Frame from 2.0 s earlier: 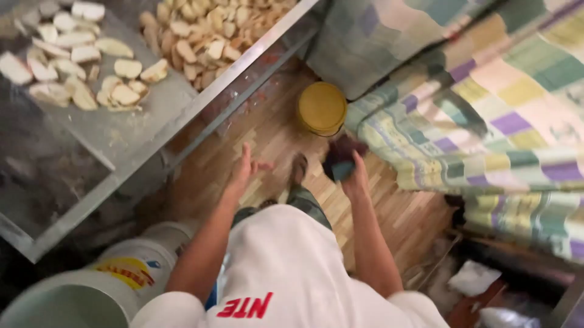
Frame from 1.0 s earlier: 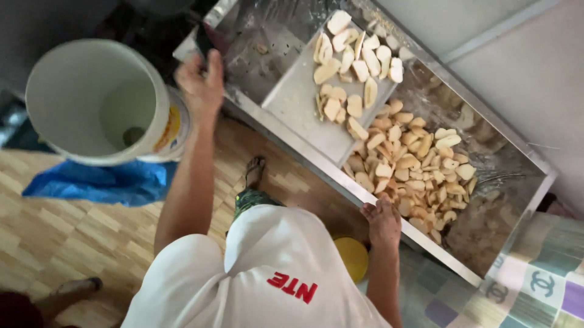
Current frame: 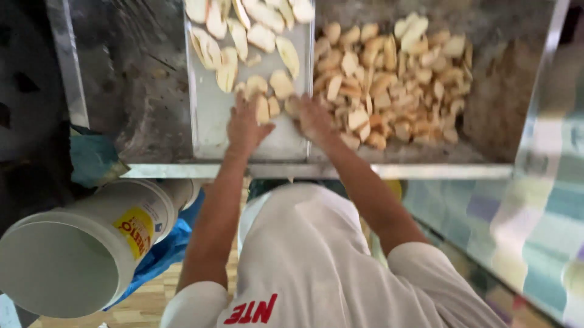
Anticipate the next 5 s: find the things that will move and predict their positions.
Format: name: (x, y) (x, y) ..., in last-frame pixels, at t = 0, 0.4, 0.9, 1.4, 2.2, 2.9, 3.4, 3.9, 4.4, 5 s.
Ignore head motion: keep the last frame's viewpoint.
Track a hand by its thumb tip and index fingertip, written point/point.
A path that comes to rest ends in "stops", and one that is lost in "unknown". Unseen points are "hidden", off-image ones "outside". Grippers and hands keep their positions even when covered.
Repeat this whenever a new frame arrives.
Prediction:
pale bread slice: hidden hidden hidden hidden hidden (201, 80) (208, 85) (180, 105) (203, 95) (205, 89)
long pale bread slice: hidden hidden hidden hidden (278, 111) (225, 105) (224, 133) stops
left hand: (266, 124)/(248, 90) (269, 82)/(249, 50) (344, 107)/(337, 82) (387, 121)/(370, 102) (238, 121)/(227, 110) (181, 90)/(186, 89) (207, 97)/(191, 87) (176, 106)/(174, 99) (200, 101)/(191, 87) (234, 116)/(228, 96)
right hand: (292, 119)/(293, 97) (273, 81)/(273, 65) (392, 96)/(399, 105) (368, 88)/(372, 100) (273, 118)/(282, 107) (230, 120)/(237, 121) (218, 118)/(223, 96) (214, 115)/(216, 102) (228, 101)/(227, 95) (266, 140)/(266, 126)

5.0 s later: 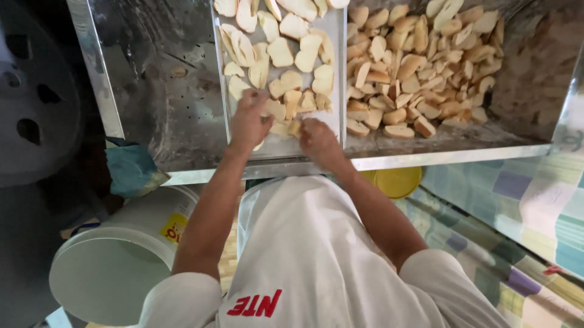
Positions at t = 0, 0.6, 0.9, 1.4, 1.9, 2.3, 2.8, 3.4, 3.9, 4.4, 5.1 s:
pale bread slice: (239, 88) (225, 113) (239, 109) stops
pale bread slice: hidden (313, 135) (299, 131) (239, 143) (241, 139) (259, 130) stops
left hand: (269, 115)/(263, 94) (220, 116)/(215, 115) (232, 113)/(227, 111) (238, 144)/(229, 137) (238, 135)/(226, 124) (252, 116)/(236, 92) (263, 104)/(256, 90) (273, 116)/(267, 86) (286, 69)/(296, 48) (285, 71)/(294, 48) (284, 67)/(299, 46)
right hand: (303, 137)/(302, 122) (317, 140)/(316, 128) (306, 133)/(304, 120) (256, 141)/(251, 128) (319, 109)/(325, 91) (286, 105)/(288, 93) (297, 106)/(302, 91) (289, 100)/(292, 88) (305, 63)/(303, 50) (314, 67)/(308, 48) (315, 69)/(312, 49)

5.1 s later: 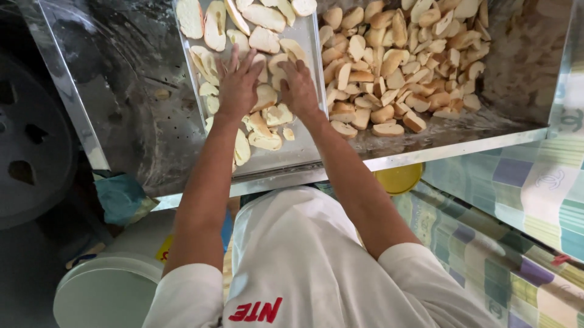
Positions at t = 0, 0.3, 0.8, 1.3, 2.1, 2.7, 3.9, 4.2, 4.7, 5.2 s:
pale bread slice: hidden hidden hidden hidden hidden hidden hidden (366, 38) (307, 33) (304, 32)
left hand: (255, 82)/(266, 61) (253, 80)/(246, 53) (222, 40)/(203, 10) (229, 38)/(207, 7) (228, 37)/(228, 2) (229, 36)/(231, 3) (286, 32)/(285, 22) (289, 20)/outside (293, 34)/outside (293, 38)/(312, 14)
right hand: (286, 81)/(280, 62) (276, 83)/(278, 62) (286, 62)/(292, 41) (238, 33)/(230, 9) (259, 10)/outside (293, 17)/outside (297, 6)/outside (354, 49)/(362, 29) (311, 32)/(311, 27) (349, 45)/(350, 34)

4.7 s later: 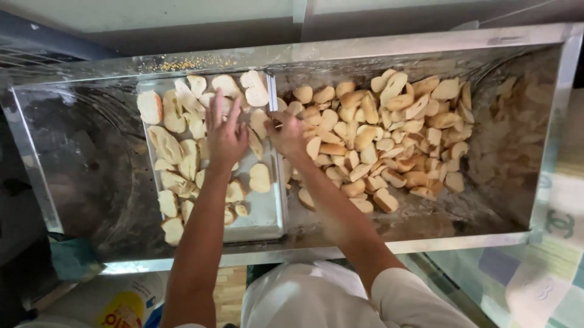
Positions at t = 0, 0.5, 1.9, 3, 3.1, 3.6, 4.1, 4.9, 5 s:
oval bread slice: hidden hidden hidden hidden hidden hidden hidden (315, 182) (303, 189)
left hand: (245, 124)/(242, 96) (245, 127)/(264, 107) (264, 180)/(249, 147) (211, 190)/(206, 177) (235, 197)/(229, 184) (260, 219)/(257, 198) (258, 221)/(255, 203) (211, 250)/(213, 245) (219, 247)/(220, 244)
right hand: (267, 120)/(269, 113) (312, 127)/(313, 117) (267, 149)/(272, 141) (309, 161)/(310, 157) (309, 163)/(310, 156) (259, 178)/(256, 171) (279, 181)/(276, 174) (321, 192)/(322, 181) (309, 206)/(312, 194)

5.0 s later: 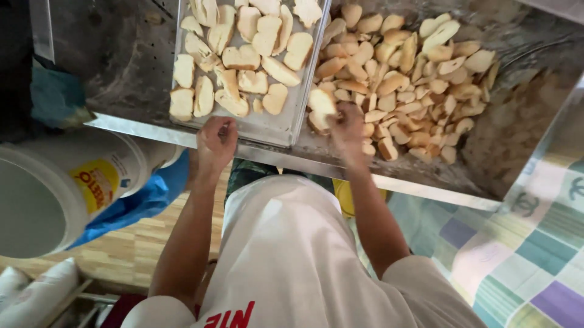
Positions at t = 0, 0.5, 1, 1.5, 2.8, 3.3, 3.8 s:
oval bread slice: (322, 105) (293, 106) (287, 107) stops
pale bread slice: hidden hidden hidden hidden (369, 128) (216, 126) (216, 126)
left hand: (232, 124)/(233, 121) (270, 135)/(269, 118) (274, 129)/(278, 107) (282, 115)/(276, 107) (242, 107)/(241, 87) (166, 107)/(172, 105) (206, 133)/(209, 123)
right hand: (328, 117)/(333, 109) (296, 116)/(308, 100) (294, 117)/(298, 101) (372, 146)/(381, 133) (365, 131)/(373, 121) (230, 124)/(240, 120) (228, 128)/(232, 121)

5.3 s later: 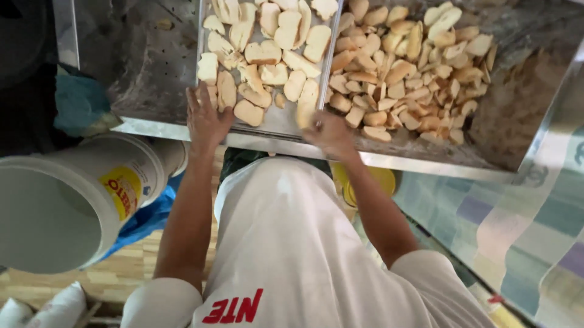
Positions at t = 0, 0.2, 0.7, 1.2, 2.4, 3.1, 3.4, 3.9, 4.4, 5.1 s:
metal baking tray of bread slices: (265, 53) (265, 53) (265, 53) (265, 53) (262, 46) (261, 74) (264, 62) (393, 104) (502, 148) (501, 156)
pale bread slice: (248, 113) (248, 113) (252, 112) (248, 112) (242, 126) (242, 126) (242, 126) (242, 126) (242, 126) hidden
oval bread slice: (307, 113) (278, 118) (279, 129) stops
left hand: (230, 111)/(202, 83) (226, 109)/(202, 82) (264, 127)/(263, 107) (280, 141)/(282, 130) (190, 75)/(192, 81) (171, 71)/(185, 82) (192, 80)/(198, 81) (335, 106)/(330, 109) (408, 121)/(405, 124) (355, 39)/(336, 47)
right hand: (305, 133)/(314, 126) (284, 135)/(289, 124) (293, 123)/(294, 111) (373, 136)/(382, 125) (319, 100)/(321, 95) (308, 107)/(318, 105) (316, 100)/(322, 95) (428, 150)/(423, 150) (527, 174)/(533, 166) (467, 28)/(466, 35)

